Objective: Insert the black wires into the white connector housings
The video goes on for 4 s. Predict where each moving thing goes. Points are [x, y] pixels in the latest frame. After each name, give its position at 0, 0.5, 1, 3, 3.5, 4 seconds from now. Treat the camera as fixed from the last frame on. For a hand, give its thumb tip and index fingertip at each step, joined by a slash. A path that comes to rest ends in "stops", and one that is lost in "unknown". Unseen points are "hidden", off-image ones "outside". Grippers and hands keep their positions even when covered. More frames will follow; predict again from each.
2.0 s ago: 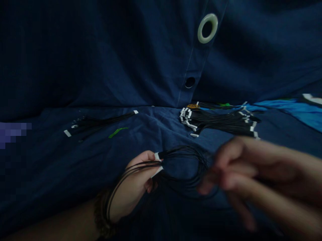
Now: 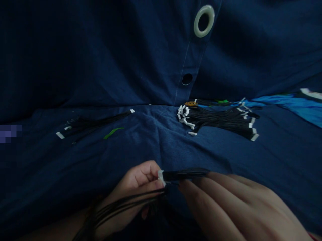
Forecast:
left hand: [168, 178]/[159, 186] [172, 183]/[163, 190] [173, 183]/[165, 190] [164, 169]/[158, 174] [165, 170]/[159, 173] [169, 171]/[163, 178]
right hand: [205, 197]/[189, 203] [200, 201]/[185, 206] unknown

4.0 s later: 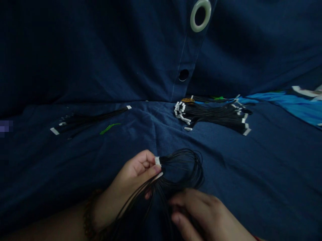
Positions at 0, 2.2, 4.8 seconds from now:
black wire bundle with white connectors: [168, 171] [165, 170] [178, 195]
left hand: [164, 163]/[158, 170] [161, 166]/[156, 168] [179, 194]/[168, 200]

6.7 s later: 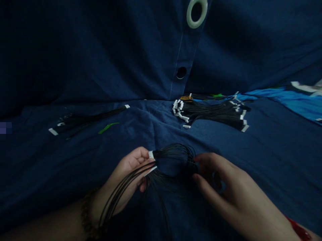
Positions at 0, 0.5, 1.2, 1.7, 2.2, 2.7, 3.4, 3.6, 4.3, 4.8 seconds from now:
right hand: [197, 175]/[193, 167] [198, 192]/[201, 201] [196, 170]/[197, 170] [201, 181]/[198, 182] [196, 180]/[194, 195] [202, 180]/[201, 198] [205, 187]/[200, 186] [203, 200]/[196, 194] [212, 171]/[207, 154] [170, 195]/[166, 204]

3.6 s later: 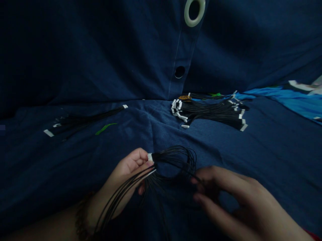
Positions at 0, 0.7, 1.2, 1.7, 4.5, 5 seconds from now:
black wire bundle with white connectors: [160, 168] [159, 167] [163, 172] [165, 172] [175, 194] [176, 195]
left hand: [158, 162]/[151, 165] [156, 162]/[150, 164] [159, 164]/[155, 170] [161, 165]/[156, 170] [173, 196]/[167, 199] [177, 196]/[169, 203]
right hand: [202, 202]/[195, 196] [211, 172]/[206, 154] [169, 197]/[165, 207] [172, 208]/[162, 210] unknown

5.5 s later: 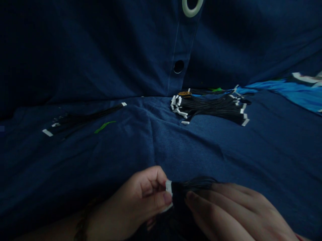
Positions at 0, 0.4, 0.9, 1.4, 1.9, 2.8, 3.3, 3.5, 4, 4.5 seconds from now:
black wire bundle with white connectors: [177, 192] [177, 192] [160, 167] [164, 170] [164, 170] [170, 185] [171, 187] [171, 187] [173, 189] [166, 172]
left hand: [177, 192]/[170, 199] [178, 191]/[170, 197] [161, 164]/[154, 164] [161, 164]/[155, 169] [159, 162]/[155, 169] [168, 182]/[161, 187] [167, 189]/[161, 191] [169, 188]/[163, 190] [172, 190]/[165, 194] [163, 165]/[157, 172]
right hand: [215, 211]/[192, 202] [213, 213]/[186, 203] [215, 190]/[206, 174] [181, 211]/[170, 213] [181, 201]/[177, 200] [205, 195]/[199, 201] unknown

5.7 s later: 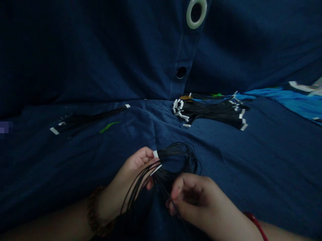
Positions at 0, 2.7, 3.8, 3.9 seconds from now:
black wire bundle with white connectors: [166, 165] [177, 185] [165, 164] [165, 164]
left hand: [162, 163]/[158, 162] [176, 185]/[168, 187] [162, 160]/[157, 160] [162, 162]/[156, 161]
right hand: [171, 206]/[172, 205] [206, 198]/[192, 202] [197, 217]/[184, 205] [192, 223]/[176, 202]

